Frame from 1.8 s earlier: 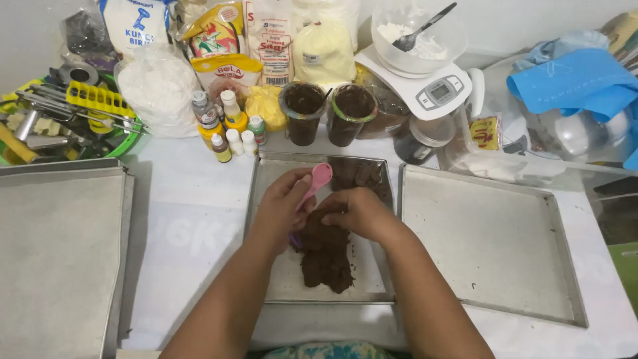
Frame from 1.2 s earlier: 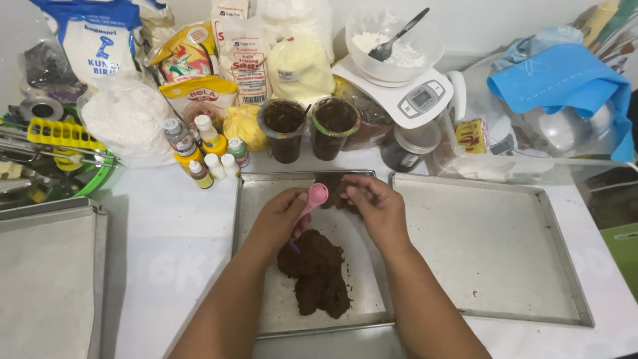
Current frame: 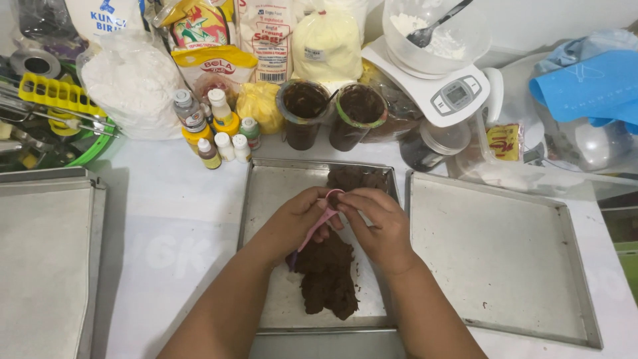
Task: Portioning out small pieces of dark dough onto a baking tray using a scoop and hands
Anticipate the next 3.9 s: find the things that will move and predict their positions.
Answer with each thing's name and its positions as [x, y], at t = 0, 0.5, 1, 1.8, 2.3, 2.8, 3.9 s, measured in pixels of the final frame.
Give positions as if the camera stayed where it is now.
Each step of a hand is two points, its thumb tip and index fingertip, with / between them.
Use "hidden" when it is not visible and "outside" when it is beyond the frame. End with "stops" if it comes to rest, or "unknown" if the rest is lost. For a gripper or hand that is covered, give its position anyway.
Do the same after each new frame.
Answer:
pink measuring scoop: [322, 218] [321, 215] [305, 209] [316, 213] [321, 216] [307, 208] [312, 213]
small piece of dark dough: [335, 198] [332, 202] [318, 187] [328, 201] [332, 205] [316, 186] [321, 193]
left hand: [325, 200]/[341, 196] [333, 200]/[337, 206] [310, 178]/[324, 189] [331, 196]/[336, 206] [334, 202]/[336, 216] [313, 181]/[327, 186] [314, 180]/[334, 199]
right hand: [342, 203]/[339, 194] [341, 207]/[338, 197] [322, 242]/[321, 236] [336, 210]/[337, 198] [339, 206]/[339, 204] [323, 239]/[327, 236] [343, 211]/[321, 197]

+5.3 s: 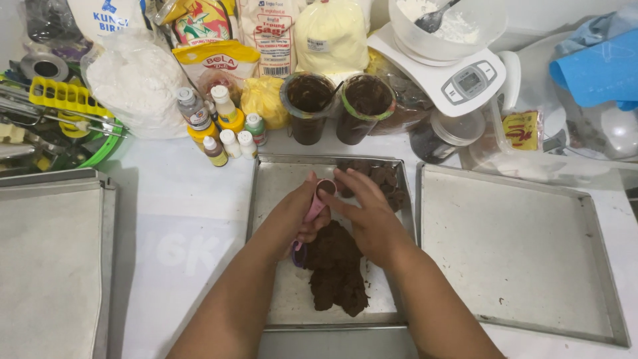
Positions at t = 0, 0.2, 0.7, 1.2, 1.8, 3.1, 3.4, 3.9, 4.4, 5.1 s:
pink measuring scoop: [315, 208] [314, 208] [315, 208] [315, 208] [325, 208] [309, 195] [308, 195] [311, 200] [317, 202] [316, 201]
small piece of dark dough: [326, 188] [323, 189] [323, 188] [325, 189] [338, 206] hidden hidden hidden hidden hidden
small piece of dark dough: hidden hidden hidden hidden hidden hidden hidden hidden [348, 207] [342, 226]
left hand: [315, 168]/[332, 204] [317, 171]/[339, 202] [309, 183]/[332, 208] [314, 171]/[338, 196] [330, 186]/[347, 184] [303, 168]/[324, 172] [302, 167]/[322, 172] [311, 171]/[328, 183] [316, 175]/[331, 190] [316, 174]/[331, 190]
right hand: [351, 206]/[321, 197] [354, 203]/[327, 183] [357, 205]/[325, 184] [355, 209]/[325, 184] [360, 207]/[332, 200] [357, 203]/[343, 169] [326, 239]/[324, 222] [333, 237]/[327, 228] [345, 206]/[345, 199] [341, 233]/[337, 225]

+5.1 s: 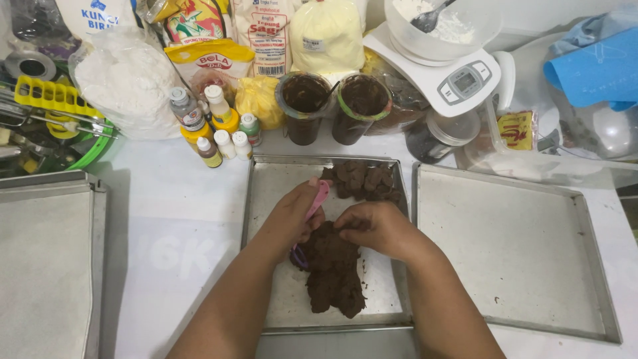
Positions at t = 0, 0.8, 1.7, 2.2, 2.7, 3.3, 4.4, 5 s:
pink measuring scoop: [315, 203] [322, 224] [317, 214] stops
small piece of dark dough: [341, 228] [338, 206] [326, 195] [323, 192] [328, 199] [325, 195] stops
left hand: [315, 176]/[330, 191] [333, 194]/[346, 208] [320, 180]/[341, 202] [312, 174]/[333, 207] [320, 178]/[334, 215] [316, 172]/[330, 210] [316, 175]/[340, 205] [315, 175]/[335, 208]
right hand: [340, 235]/[336, 227] [339, 210]/[338, 199] [337, 214]/[327, 187] [351, 208]/[318, 196] [368, 198]/[337, 183] [335, 223]/[341, 226] [354, 209]/[326, 190] [358, 204]/[328, 191]

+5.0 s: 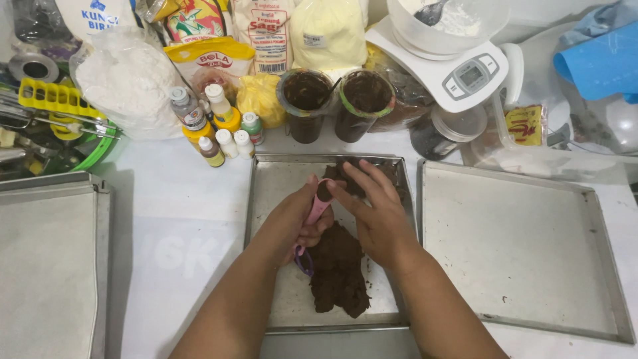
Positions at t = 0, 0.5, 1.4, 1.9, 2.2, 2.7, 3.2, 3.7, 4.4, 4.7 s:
pink measuring scoop: [316, 209] [316, 208] [311, 195] [308, 192] [306, 193] [303, 194] [305, 198] [311, 201] [321, 218] [322, 220]
small piece of dark dough: hidden hidden hidden hidden hidden hidden [335, 223] [351, 197] [341, 198] [340, 199]
left hand: [315, 171]/[335, 205] [316, 173]/[341, 196] [309, 170]/[325, 173] [306, 168]/[323, 170] [303, 169]/[323, 170] [301, 166]/[320, 169] [306, 167]/[325, 175] [312, 170]/[332, 195] [329, 190]/[342, 202] [334, 193]/[345, 201]
right hand: [359, 201]/[328, 187] [358, 206]/[325, 186] [379, 186]/[368, 162] [360, 197]/[341, 174] [330, 230]/[326, 212] [331, 238]/[327, 226] [336, 229]/[333, 220] [348, 202]/[349, 189] [343, 204]/[341, 186] [339, 205]/[341, 188]

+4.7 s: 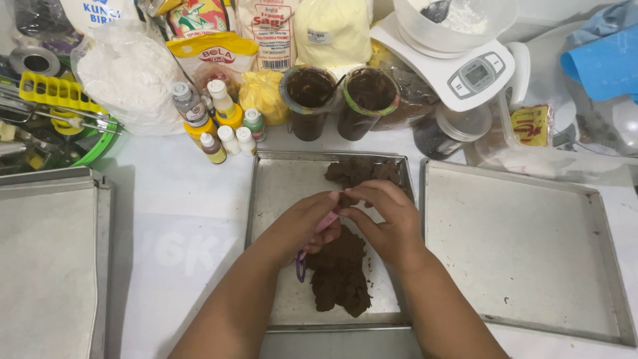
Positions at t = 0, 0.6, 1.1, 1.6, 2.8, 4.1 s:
pink measuring scoop: [326, 220] [327, 217] [307, 201] [316, 208] stops
small piece of dark dough: [345, 199] [338, 199] [316, 176] [325, 187] stops
left hand: [339, 193]/[350, 201] [340, 196]/[353, 210] [307, 166]/[335, 177] [315, 173]/[342, 198] [312, 176]/[335, 210] [315, 163]/[336, 214]
right hand: [344, 205]/[347, 189] [347, 202]/[346, 194] [327, 244]/[331, 243] [353, 202]/[335, 180] [362, 201]/[334, 189] [360, 207]/[326, 185]

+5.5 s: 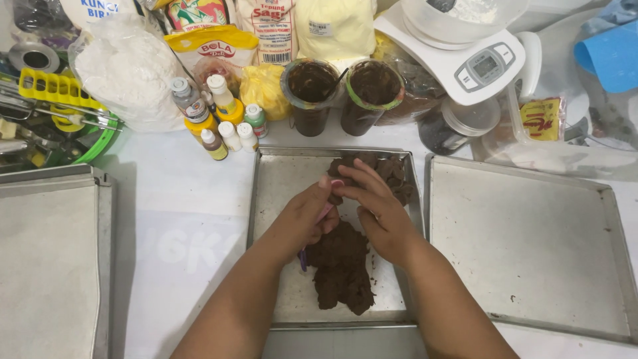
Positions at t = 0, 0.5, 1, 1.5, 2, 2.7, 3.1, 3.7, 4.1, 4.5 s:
pink measuring scoop: [325, 208] [317, 188] [304, 185] [301, 182] [290, 180] stops
left hand: [326, 174]/[350, 199] [311, 165]/[333, 178] [297, 159]/[320, 162] [293, 157]/[316, 160] [280, 154]/[308, 157] [271, 149]/[293, 145] [272, 151]/[296, 146] stops
right hand: [364, 206]/[332, 189] [379, 183]/[371, 158] [384, 179]/[377, 166] [323, 247]/[317, 224] [342, 218]/[334, 208] [307, 208]/[298, 206] [322, 205]/[318, 212] [329, 209]/[306, 216] [347, 209]/[332, 211] [373, 221]/[361, 219]

